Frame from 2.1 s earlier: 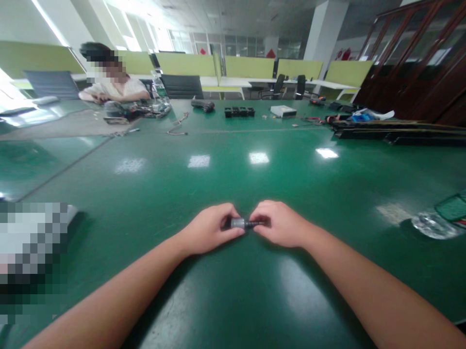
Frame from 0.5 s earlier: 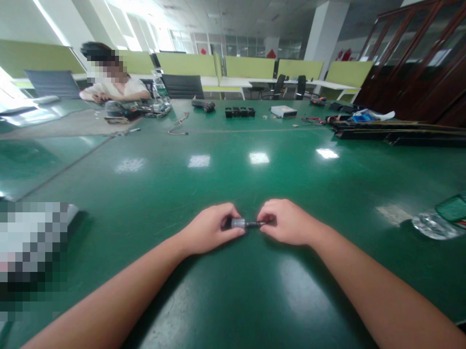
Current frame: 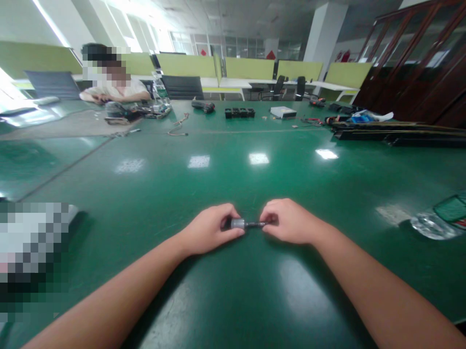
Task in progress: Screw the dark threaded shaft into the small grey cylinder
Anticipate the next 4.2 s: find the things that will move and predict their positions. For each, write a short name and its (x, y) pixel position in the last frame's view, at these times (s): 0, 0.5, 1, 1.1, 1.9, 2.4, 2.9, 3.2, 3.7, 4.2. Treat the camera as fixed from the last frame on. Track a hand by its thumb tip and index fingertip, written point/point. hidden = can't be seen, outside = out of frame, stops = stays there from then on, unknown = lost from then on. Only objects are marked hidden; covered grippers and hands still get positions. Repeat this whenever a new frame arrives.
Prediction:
right hand: (266, 228)/(263, 227) (272, 225)/(268, 223) (272, 225)/(268, 224) (267, 227)/(263, 226) (257, 227)/(243, 207) (254, 229)/(246, 225) (255, 228)/(247, 226) (258, 229)/(250, 227) (258, 229)/(253, 228) (260, 228)/(256, 228)

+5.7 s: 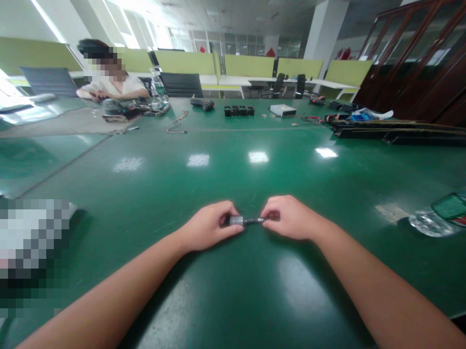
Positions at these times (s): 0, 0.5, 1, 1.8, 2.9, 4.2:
right hand: (265, 224)/(263, 223) (255, 229)/(245, 213) (252, 228)/(246, 223) (254, 228)/(246, 227) (256, 229)/(252, 227) (259, 227)/(258, 226)

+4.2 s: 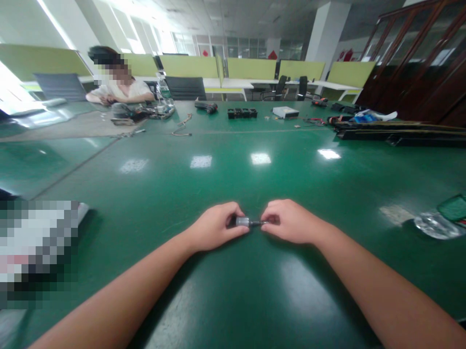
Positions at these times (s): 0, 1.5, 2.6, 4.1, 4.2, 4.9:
right hand: (264, 227)/(263, 226) (269, 225)/(268, 223) (259, 227)/(254, 222) (260, 226)/(258, 225) stops

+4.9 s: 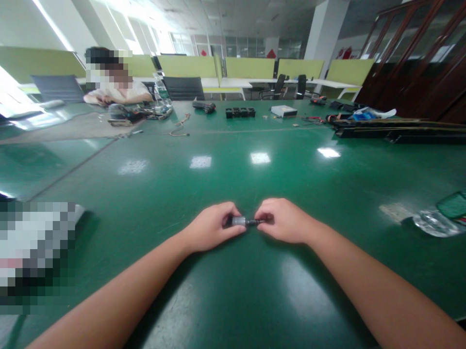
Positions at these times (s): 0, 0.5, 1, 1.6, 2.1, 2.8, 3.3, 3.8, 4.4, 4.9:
right hand: (261, 226)/(257, 225) (262, 226)/(258, 224) (265, 226)/(262, 224) (272, 223)/(269, 221) (256, 226)/(248, 217) (258, 228)/(251, 223) (256, 226)/(252, 225) (256, 228)/(253, 226) (258, 227)/(256, 226) (261, 226)/(257, 225)

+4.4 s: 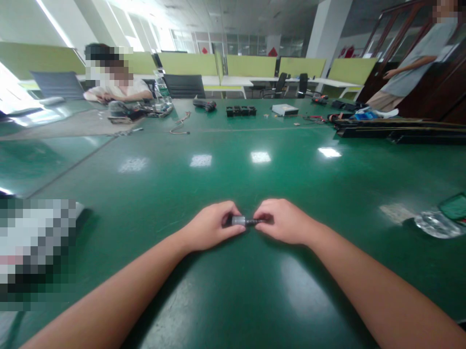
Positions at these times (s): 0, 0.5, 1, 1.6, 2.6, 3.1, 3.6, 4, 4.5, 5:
right hand: (258, 226)/(256, 225) (261, 226)/(257, 224) (262, 226)/(259, 225) (265, 225)/(261, 223) (271, 224)/(267, 222) (275, 223)/(271, 221) (255, 230)/(247, 212) (259, 228)/(251, 218) (255, 227)/(249, 223) (256, 226)/(251, 224)

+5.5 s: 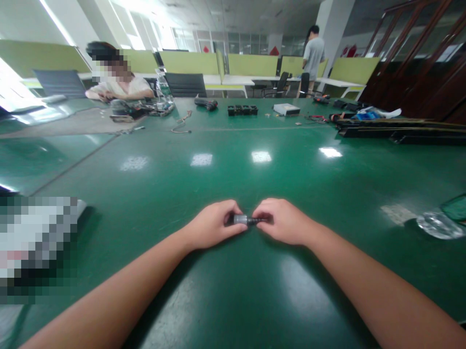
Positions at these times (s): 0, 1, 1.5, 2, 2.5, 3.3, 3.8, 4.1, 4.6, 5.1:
right hand: (260, 224)/(255, 224) (265, 224)/(260, 223) (264, 225)/(262, 223) (266, 224)/(263, 223) (267, 224)/(264, 223) (274, 221)/(270, 220) (260, 225)/(250, 214) (263, 225)/(254, 217) (254, 224)/(249, 221) (258, 224)/(251, 222)

